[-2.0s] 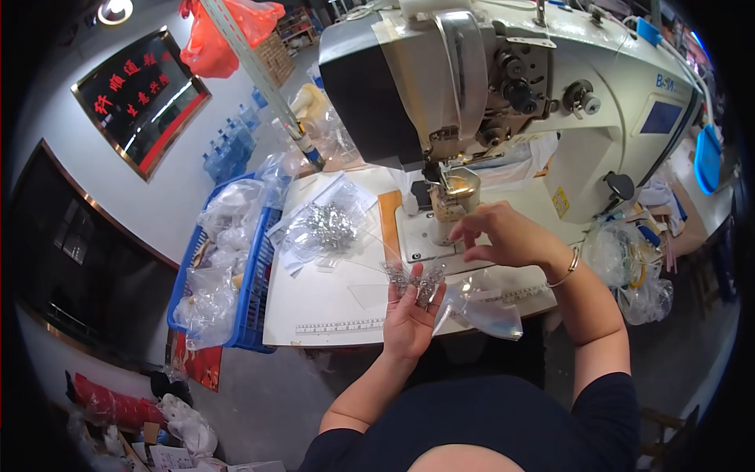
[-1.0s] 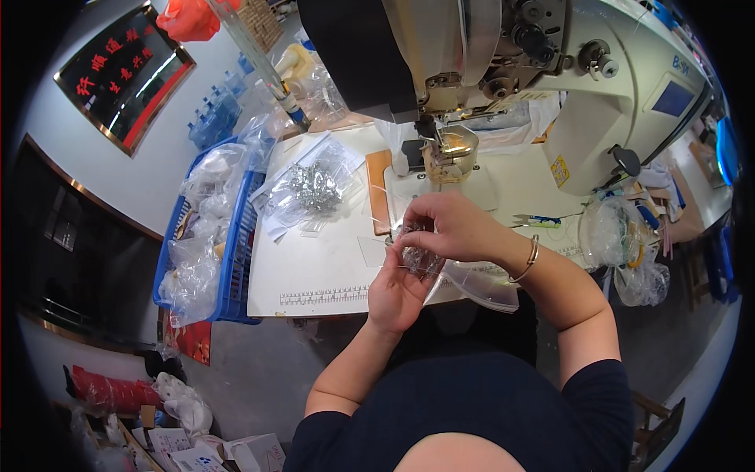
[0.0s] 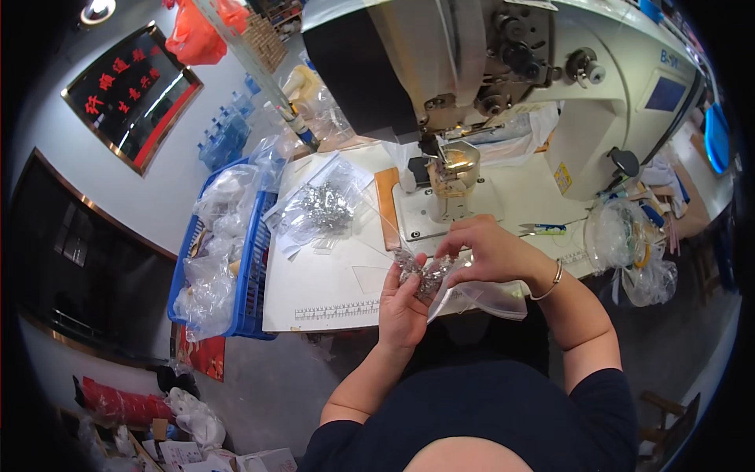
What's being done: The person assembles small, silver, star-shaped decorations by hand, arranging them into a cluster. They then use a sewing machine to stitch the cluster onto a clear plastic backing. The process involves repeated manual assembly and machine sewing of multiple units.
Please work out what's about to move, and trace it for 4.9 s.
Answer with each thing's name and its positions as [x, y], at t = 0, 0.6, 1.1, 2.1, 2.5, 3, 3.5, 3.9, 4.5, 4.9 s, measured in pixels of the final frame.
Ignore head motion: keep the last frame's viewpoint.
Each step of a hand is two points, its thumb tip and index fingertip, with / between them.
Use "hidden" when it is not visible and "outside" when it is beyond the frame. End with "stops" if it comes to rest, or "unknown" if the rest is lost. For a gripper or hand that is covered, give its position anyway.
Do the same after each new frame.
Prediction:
silver rhinestone ornament on clear backing: [426, 273] [424, 274] [428, 278] [419, 278] [418, 272] [419, 284] [410, 305] [413, 289] [432, 268] [451, 207]
left hand: [412, 278]/[406, 253] [424, 281]/[414, 253] [400, 272]/[421, 249] [421, 283]/[413, 257] [420, 282]/[416, 262] [410, 288]/[420, 257] [416, 288]/[436, 277] [415, 280]/[438, 264] [427, 267]/[433, 234] [426, 192]/[435, 185]
right hand: [452, 284]/[444, 257] [421, 271]/[420, 251] [424, 262]/[426, 252] [420, 274]/[425, 261] [420, 265]/[431, 261] [450, 266]/[440, 241] [432, 290]/[433, 281] [432, 273]/[438, 265] [452, 250]/[458, 244] [466, 193]/[472, 193]

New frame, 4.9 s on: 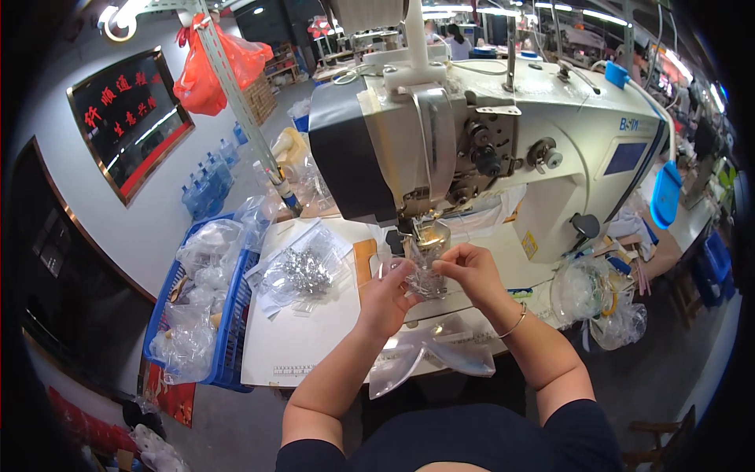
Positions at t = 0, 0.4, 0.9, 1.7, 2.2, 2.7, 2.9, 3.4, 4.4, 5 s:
silver rhinestone ornament on clear backing: [422, 278] [426, 276] [414, 249] [411, 248] [414, 248] [415, 247] [416, 247] [424, 302] [402, 326] [403, 337]
blue and green thread snips: [519, 291] [519, 291] [519, 291] [519, 291] [519, 291] [519, 291] [519, 291] [519, 291] [513, 292] [430, 332]
left hand: [399, 265]/[409, 258] [401, 260]/[415, 253] [389, 238]/[397, 234] [391, 234]/[396, 224] [392, 236]/[398, 227] [393, 232]/[398, 225] [392, 232]/[398, 227] [400, 302]/[412, 290] [394, 343]/[412, 330] [395, 348]/[400, 354]
right hand: [436, 266]/[442, 266] [449, 260]/[450, 266] [430, 236]/[437, 240] [428, 231]/[433, 237] [430, 230]/[436, 240] [429, 231]/[434, 240] [428, 232]/[436, 240] [442, 294]/[449, 291] [516, 292]/[514, 287] [443, 344]/[432, 329]

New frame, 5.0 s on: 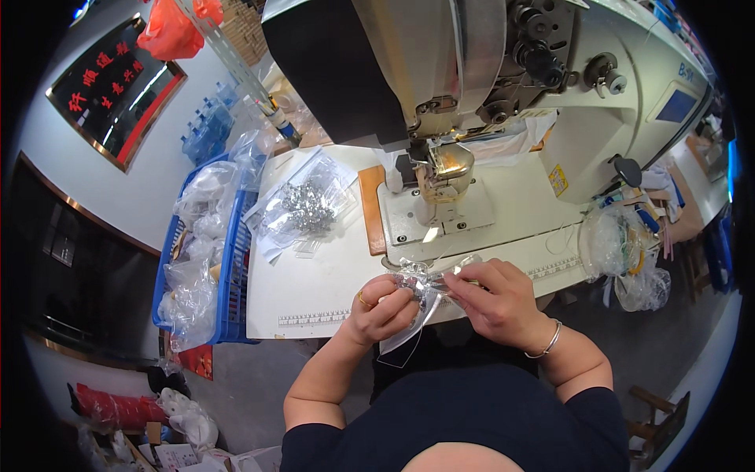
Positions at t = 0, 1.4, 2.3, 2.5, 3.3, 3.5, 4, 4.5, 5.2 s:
silver rhinestone ornament on clear backing: [418, 283] [388, 261] [296, 204] [303, 205] hidden hidden hidden hidden hidden
blue and green thread snips: [449, 281] [440, 280] [548, 241] [540, 241] [532, 246] [531, 247] [530, 248] [533, 250] [537, 246]
left hand: [408, 296]/[414, 304] [370, 252]/[381, 240] [303, 194]/[275, 211] [320, 206]/[282, 211] [315, 200]/[303, 216] [324, 201]/[305, 200] [339, 233]/[321, 188] [334, 217]/[315, 185] [411, 283]/[405, 258]
right hand: [463, 295]/[452, 278] [453, 286]/[451, 268] [546, 241]/[547, 229] [539, 241]/[540, 230] [534, 249]/[534, 238] [532, 249]/[532, 238] [531, 250]/[532, 238] [531, 253]/[533, 241] [494, 140]/[494, 138]

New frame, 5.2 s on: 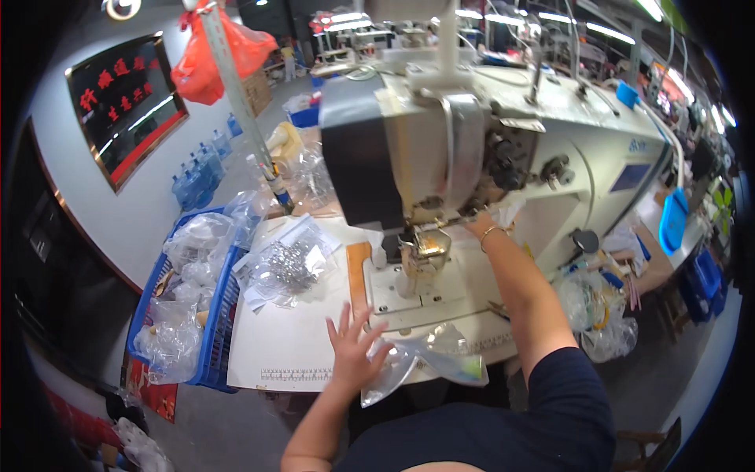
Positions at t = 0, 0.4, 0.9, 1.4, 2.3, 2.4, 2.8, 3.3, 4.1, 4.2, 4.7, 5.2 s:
bunch of silver rhinestone ornaments: hidden hidden hidden [482, 240] [492, 270] stops
silver rhinestone ornament: hidden hidden hidden hidden [451, 326] [438, 337] [472, 314] [500, 302] [442, 316] [442, 314] [435, 308] [455, 292]
left hand: [389, 348]/[385, 325] [359, 360]/[358, 354] [364, 362]/[361, 358] [360, 359]/[360, 356] [430, 347]/[430, 326] [429, 346]/[428, 328] [396, 342]/[396, 321] [413, 355]/[411, 340] [413, 347]/[409, 337] [414, 347]/[409, 338] [409, 369]/[416, 361] [404, 365]/[411, 348]
right hand: [468, 222]/[468, 220] [473, 209]/[474, 205] [491, 210]/[493, 202] [481, 224]/[490, 209] [469, 312]/[458, 305] [454, 326]/[443, 321] [480, 318]/[481, 306] [509, 309]/[510, 298] [446, 337]/[444, 325] [447, 336]/[446, 322] [441, 340]/[440, 315] [458, 309]/[461, 292]

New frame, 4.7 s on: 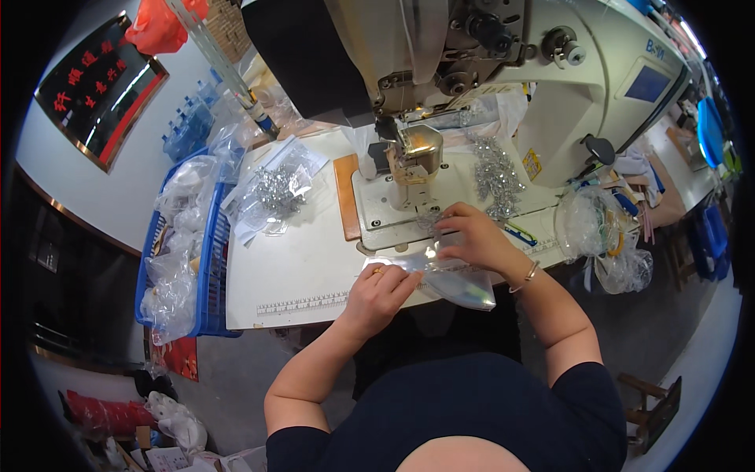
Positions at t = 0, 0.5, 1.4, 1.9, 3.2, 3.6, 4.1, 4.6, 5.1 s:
silver rhinestone ornament: [434, 221] [455, 201] [417, 260] [415, 259] [417, 261] [422, 260] [435, 254] [435, 238] [428, 235]
clear plastic backing piece: [425, 262] [416, 275] [417, 263] [416, 266] [417, 267] [420, 267] [432, 263] [435, 245] [427, 245]
left hand: [407, 291]/[415, 281] [394, 285]/[402, 264] [406, 256]/[402, 250] [406, 259]/[402, 251] [407, 261]/[402, 255] [412, 262]/[404, 257] [423, 256]/[413, 240] [422, 268]/[424, 231] [416, 249]/[416, 237]
right hand: [442, 257]/[440, 228] [460, 221]/[462, 201] [430, 262]/[422, 251] [428, 258]/[422, 246] [430, 261]/[424, 248] [433, 276]/[426, 248] [434, 261]/[436, 239] [436, 241]/[443, 220] [426, 243]/[433, 222]

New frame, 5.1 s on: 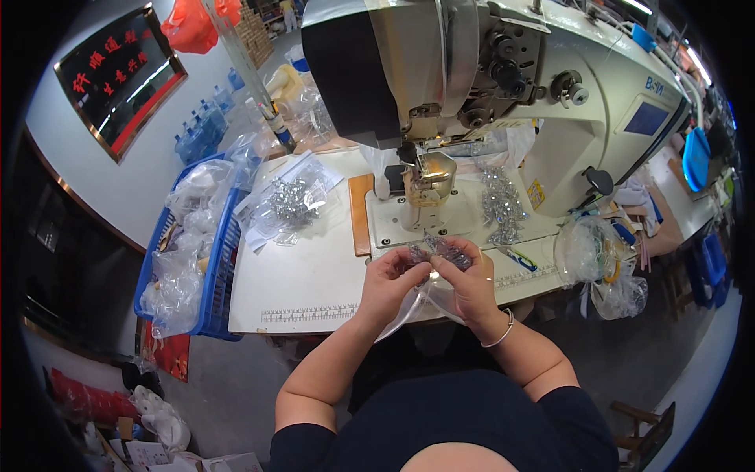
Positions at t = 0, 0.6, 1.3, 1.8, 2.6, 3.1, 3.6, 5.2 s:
silver rhinestone ornament: [436, 254] [411, 249] [416, 250] [409, 258] [407, 197] [411, 185] [412, 186] [426, 240]
clear plastic backing piece: [435, 263] [417, 254] [418, 256] [411, 260] [407, 203] [409, 189] [410, 190] [426, 246]
left hand: [425, 267]/[425, 255] [397, 258]/[398, 256] [406, 260]/[403, 256] [401, 267]/[407, 249] [407, 184]/[409, 185] [405, 173]/[406, 165] [404, 175]/[407, 161] [410, 258]/[409, 243]
right hand: [435, 261]/[442, 243] [531, 247]/[479, 216] [432, 257]/[436, 253] [428, 259]/[433, 259] [435, 183]/[441, 191] [436, 171]/[444, 184] [440, 172]/[451, 180] [465, 245]/[465, 233]

